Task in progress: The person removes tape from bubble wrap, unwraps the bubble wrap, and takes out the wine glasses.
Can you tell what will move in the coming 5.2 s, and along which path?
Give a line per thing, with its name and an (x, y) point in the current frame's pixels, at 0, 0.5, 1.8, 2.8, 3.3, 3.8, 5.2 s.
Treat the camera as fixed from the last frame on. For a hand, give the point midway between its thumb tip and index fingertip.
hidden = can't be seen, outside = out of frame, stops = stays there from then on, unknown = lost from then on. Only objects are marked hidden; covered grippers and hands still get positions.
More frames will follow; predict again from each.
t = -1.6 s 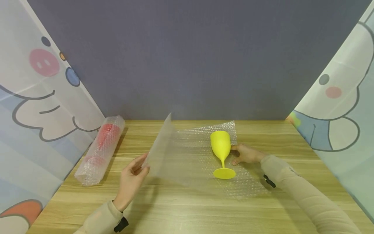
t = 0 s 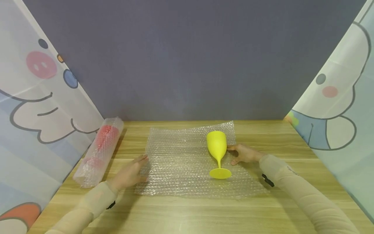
left hand: (144, 171) (161, 154) (161, 161) stops
right hand: (230, 159) (230, 160) (229, 158) (232, 141) (222, 143) (215, 143) (214, 141)

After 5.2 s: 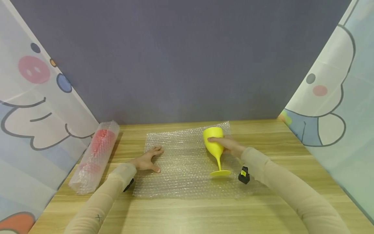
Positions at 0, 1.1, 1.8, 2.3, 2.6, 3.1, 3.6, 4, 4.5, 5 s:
yellow plastic wine glass: (215, 146) (223, 135) (243, 126) (258, 119) (265, 117) (273, 116) (278, 116) (280, 116) stops
right hand: (211, 142) (223, 131) (247, 121) (263, 114) (271, 111) (279, 111) (285, 111) (287, 111) stops

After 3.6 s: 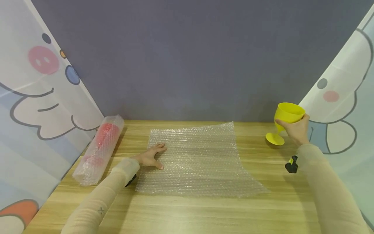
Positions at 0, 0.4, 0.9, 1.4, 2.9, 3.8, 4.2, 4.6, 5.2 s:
right hand: (293, 115) (295, 116) (300, 117) (297, 118) (298, 124) (273, 139) (252, 143) (231, 162) (233, 176)

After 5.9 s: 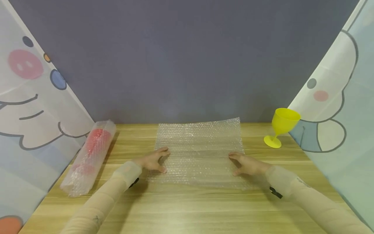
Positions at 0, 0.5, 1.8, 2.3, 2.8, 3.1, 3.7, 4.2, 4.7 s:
bubble-wrapped red wine glass: (89, 157) (89, 157) (89, 157) (92, 157) (100, 157) (105, 156) (126, 156) (132, 157) (149, 154)
left hand: (167, 165) (167, 162) (91, 144) (80, 153) unknown
right hand: (232, 168) (231, 165) (230, 161) (228, 163) (227, 165) (226, 165) (220, 164) (208, 165) (197, 164)

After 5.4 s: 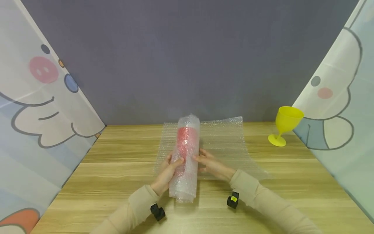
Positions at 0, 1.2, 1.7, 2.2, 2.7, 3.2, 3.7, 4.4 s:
bubble-wrapped red wine glass: (186, 158) (207, 165) stops
left hand: (180, 156) (203, 163) (202, 163) (195, 147) (204, 146) (206, 148) unknown
right hand: (194, 155) (214, 160) (213, 160) (213, 160) (212, 160) (214, 158) (216, 156) (209, 146)

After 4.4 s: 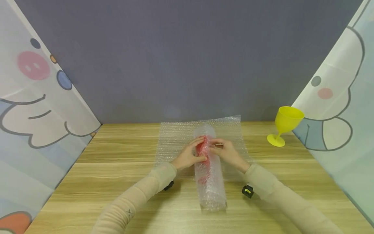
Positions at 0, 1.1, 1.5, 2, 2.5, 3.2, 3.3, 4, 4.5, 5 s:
right hand: (209, 147) (205, 154) (206, 154) (207, 152) (202, 155) (201, 153) (201, 152) (202, 151) (204, 147) (206, 144)

